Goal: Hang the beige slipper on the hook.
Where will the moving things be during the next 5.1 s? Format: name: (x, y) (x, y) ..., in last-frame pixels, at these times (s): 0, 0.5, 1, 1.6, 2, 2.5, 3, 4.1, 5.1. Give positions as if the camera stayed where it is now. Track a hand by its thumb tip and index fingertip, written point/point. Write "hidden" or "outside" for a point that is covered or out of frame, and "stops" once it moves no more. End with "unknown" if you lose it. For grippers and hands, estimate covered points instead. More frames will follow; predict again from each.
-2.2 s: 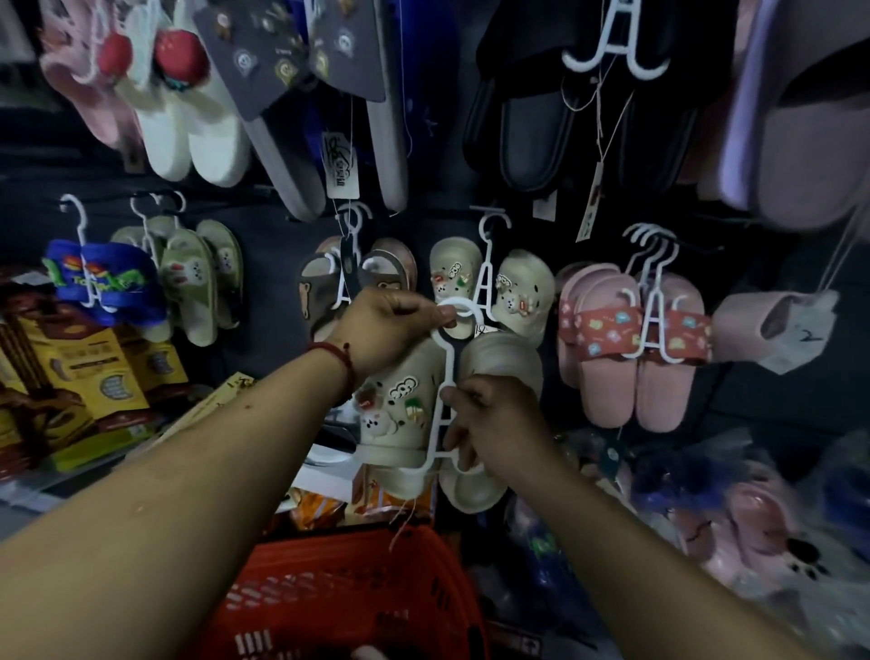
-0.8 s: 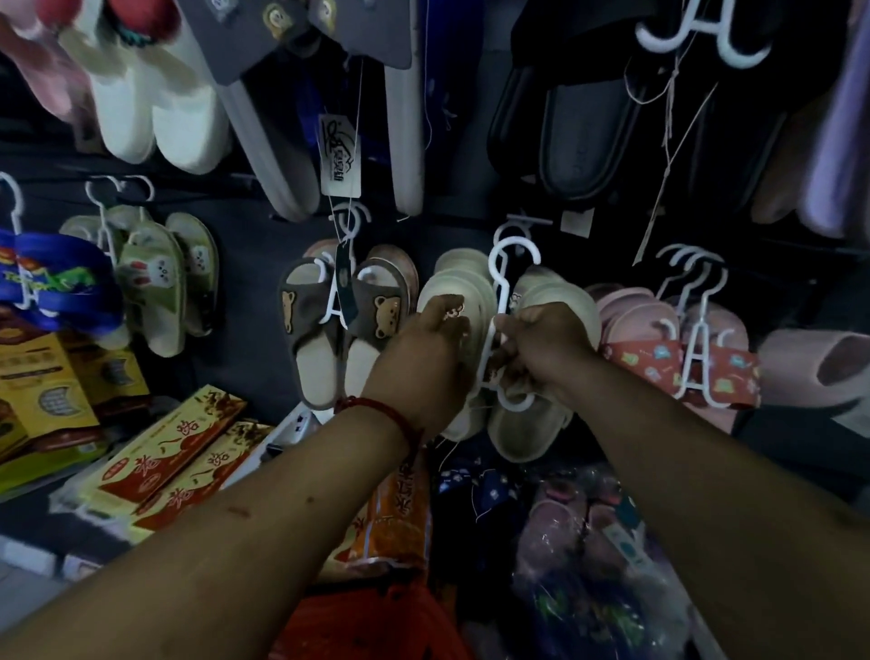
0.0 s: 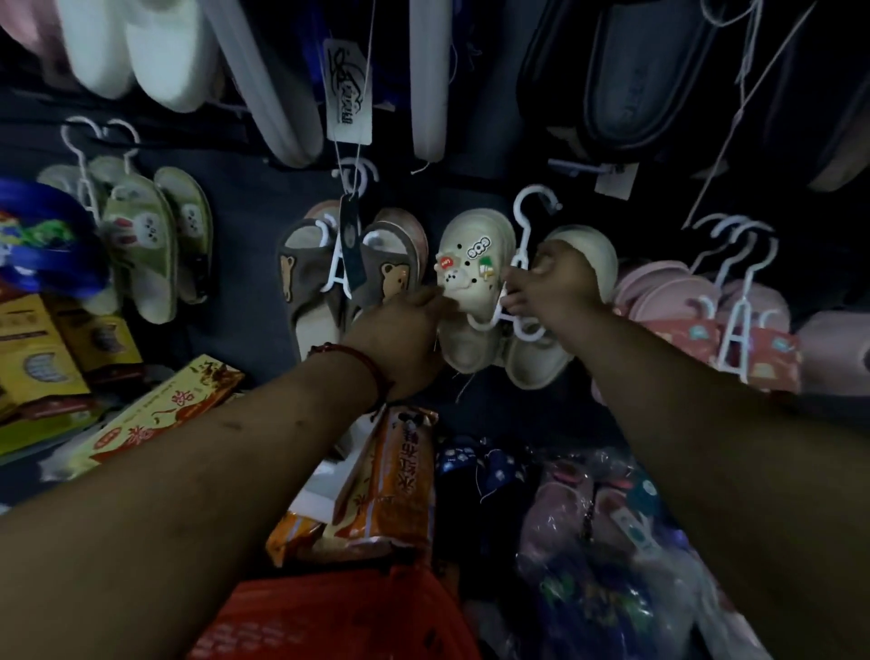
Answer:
pair of beige clogs on a white hanger: (517, 293) (521, 344) stops
left hand: (441, 352)/(453, 298) (319, 569)/(312, 449) outside outside outside outside outside outside outside
right hand: (508, 278)/(518, 276) (415, 501)/(444, 386) outside outside outside outside outside outside outside/(337, 599)

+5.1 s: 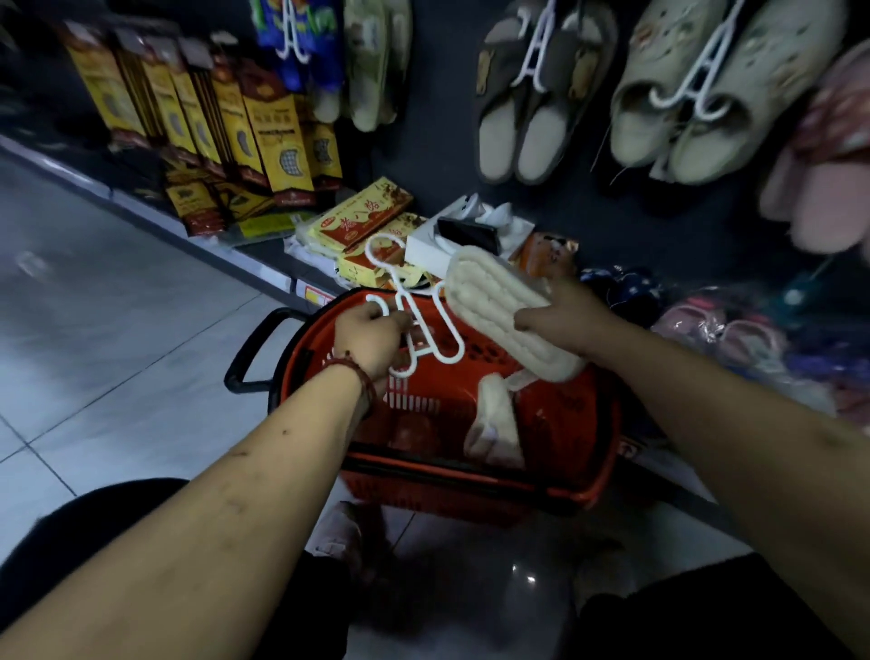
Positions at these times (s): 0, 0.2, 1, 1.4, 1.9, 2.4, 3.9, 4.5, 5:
beige clog with charms, left foot: (506, 310) (504, 297) (463, 267) (427, 253) (423, 181) (450, 203) (421, 261) (431, 257) (434, 243)
beige clog with charms, right foot: (495, 422) (541, 425) (482, 428) (470, 401) (459, 391) (490, 390) (515, 256) (528, 251) (538, 235)
white plastic shoe hanger: (408, 302) (396, 299) (408, 286) (374, 287) (350, 201) (373, 199) (356, 248) (366, 242) (367, 234)
left hand: (408, 323)/(409, 321) (397, 312)/(399, 304) (490, 301)/(476, 317) (443, 281)/(432, 278) (429, 224)/(426, 213) (453, 245)/(447, 221) (429, 304)/(411, 274) (438, 305)/(419, 264) (447, 272)/(417, 254)
right hand: (511, 317)/(528, 266) (516, 303)/(542, 257) (452, 360)/(450, 343) (524, 286)/(524, 278) (464, 309)/(489, 305) (495, 303)/(522, 314) (501, 263)/(518, 234) (464, 283)/(570, 219) (480, 252)/(580, 203)

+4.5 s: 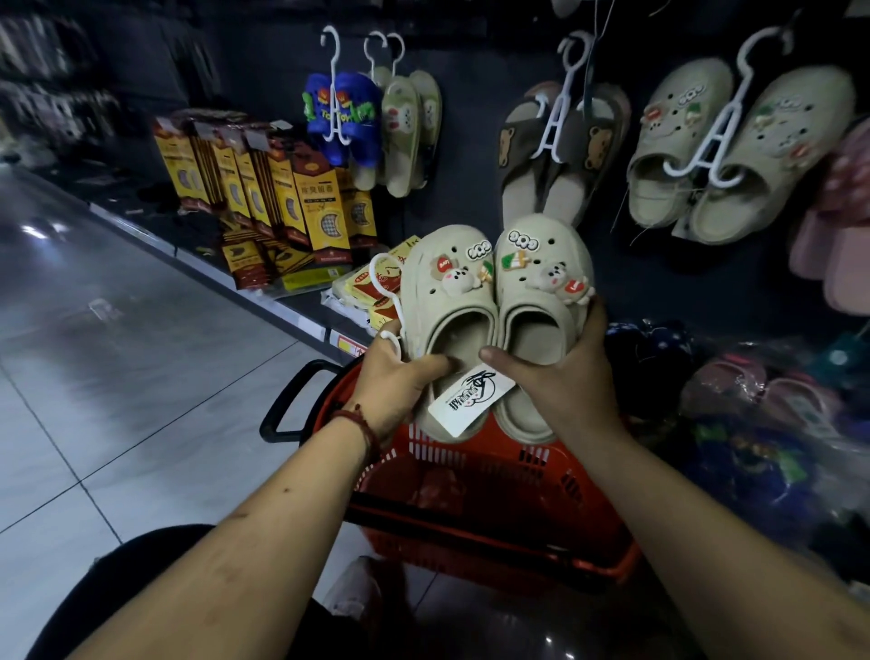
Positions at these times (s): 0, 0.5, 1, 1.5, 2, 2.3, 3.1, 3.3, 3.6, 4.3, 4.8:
beige clog with charms, left foot: (450, 324) (452, 312) (449, 436) (484, 464) (493, 493) (470, 486) (483, 492) (489, 492) (474, 454) (461, 442) (418, 338)
beige clog with charms, right foot: (541, 320) (550, 306) (570, 325) (527, 371) (523, 338) (507, 332) (538, 378) (547, 385) (566, 341) (585, 324) (576, 325)
white plastic shoe hanger: (390, 310) (391, 303) (361, 344) (440, 323) (473, 375) (441, 326) (484, 334) (492, 338) (513, 288) (536, 262) (526, 271)
left hand: (456, 369)/(439, 328) (464, 340)/(438, 319) (387, 340)/(388, 343) (443, 325)/(448, 314) (479, 366)/(471, 367) (444, 318)/(437, 316) (486, 343)/(484, 335) (484, 379)/(476, 364) (461, 474)/(439, 461) (439, 408)/(430, 404) (384, 312)/(388, 288)
right hand: (479, 351)/(583, 288) (494, 323)/(592, 273) (521, 335)/(612, 301) (522, 342)/(549, 339) (528, 327)/(562, 298) (506, 357)/(537, 308) (500, 260)/(496, 265) (522, 261)/(517, 271) (556, 205)/(548, 217) (603, 157)/(587, 171) (575, 179)/(565, 186)

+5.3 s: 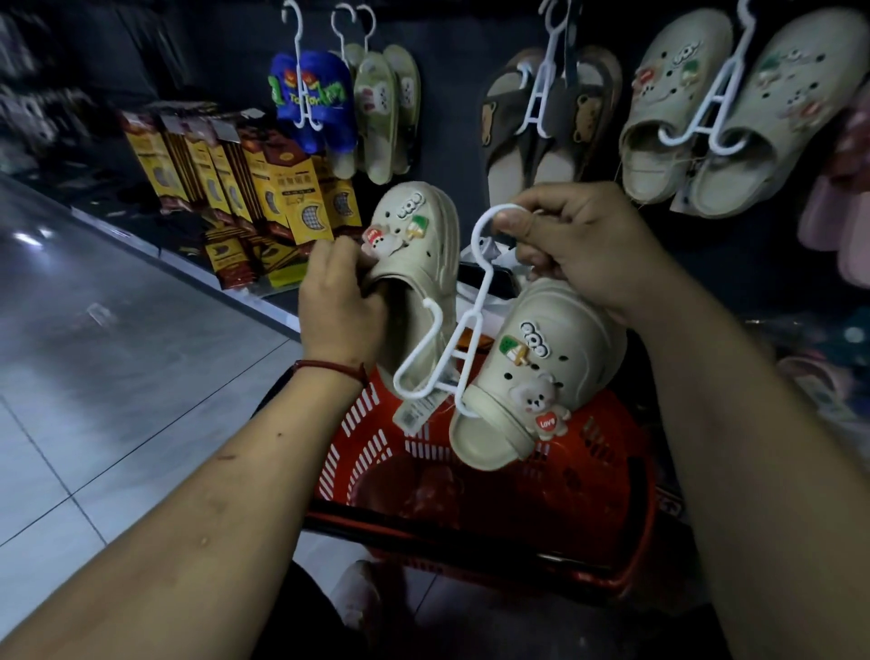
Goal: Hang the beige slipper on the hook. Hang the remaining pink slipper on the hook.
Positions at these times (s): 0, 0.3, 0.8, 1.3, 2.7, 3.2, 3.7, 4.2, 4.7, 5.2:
beige clog with charms, left foot: (412, 279) (443, 283) (462, 281) (488, 326) (480, 295) (556, 231) (675, 93) (671, 110) (671, 121) (698, 82)
beige clog with charms, right foot: (538, 374) (544, 399) (575, 381) (592, 388) (606, 323) (701, 251) (855, 87) (806, 115) (801, 123) outside
white plastic shoe hanger: (468, 320) (472, 347) (523, 323) (537, 356) (536, 280) (626, 202) (766, 41) (744, 65) (748, 67) (779, 43)
left hand: (369, 281)/(366, 268) (407, 273)/(404, 271) (455, 292)/(444, 286) (495, 343)/(494, 331) (538, 216)/(532, 220) (635, 116)/(622, 131) outside outside outside (618, 160)/(596, 109)
right hand: (501, 218)/(491, 228) (490, 253)/(481, 264) (557, 230)/(553, 251) (544, 272)/(547, 260) (552, 213)/(552, 194) (668, 135)/(662, 144) outside outside/(803, 5) outside (693, 141)/(740, 83)

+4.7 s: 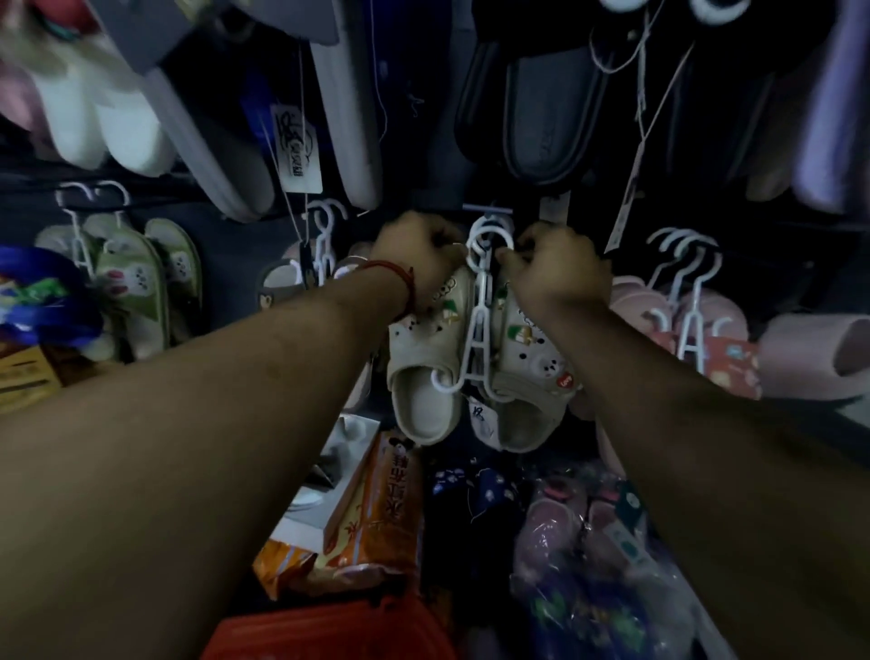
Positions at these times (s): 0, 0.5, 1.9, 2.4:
beige clog with charms, left foot: (428, 354) (407, 395) hidden hidden
beige clog with charms, right foot: (533, 365) (556, 393) hidden hidden
white plastic shoe hanger: (480, 313) (471, 368) hidden hidden
left hand: (463, 247)/(461, 246) (335, 489)/(312, 407) outside outside
right hand: (501, 249)/(516, 249) (414, 464)/(452, 388) outside outside

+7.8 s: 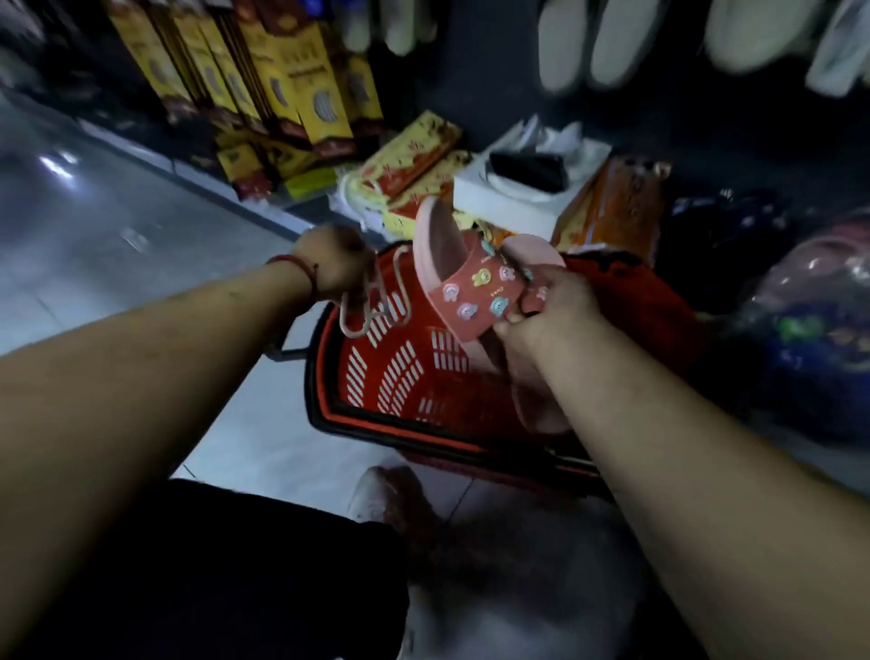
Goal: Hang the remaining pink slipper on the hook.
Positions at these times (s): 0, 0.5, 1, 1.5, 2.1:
pair of pink slippers with cartoon straps: (492, 299) (502, 238) (503, 242) (489, 233) (476, 216)
white plastic shoe hanger: (372, 283) (346, 194) (347, 249) (414, 241) (411, 210)
left hand: (368, 254)/(359, 274) (353, 191)/(355, 207) (350, 242)/(346, 253) (414, 248)/(405, 257) (416, 208)/(415, 216)
right hand: (525, 261)/(514, 257) (515, 213)/(518, 185) (495, 199)/(507, 201) (470, 210)/(472, 214) (472, 212)/(467, 217)

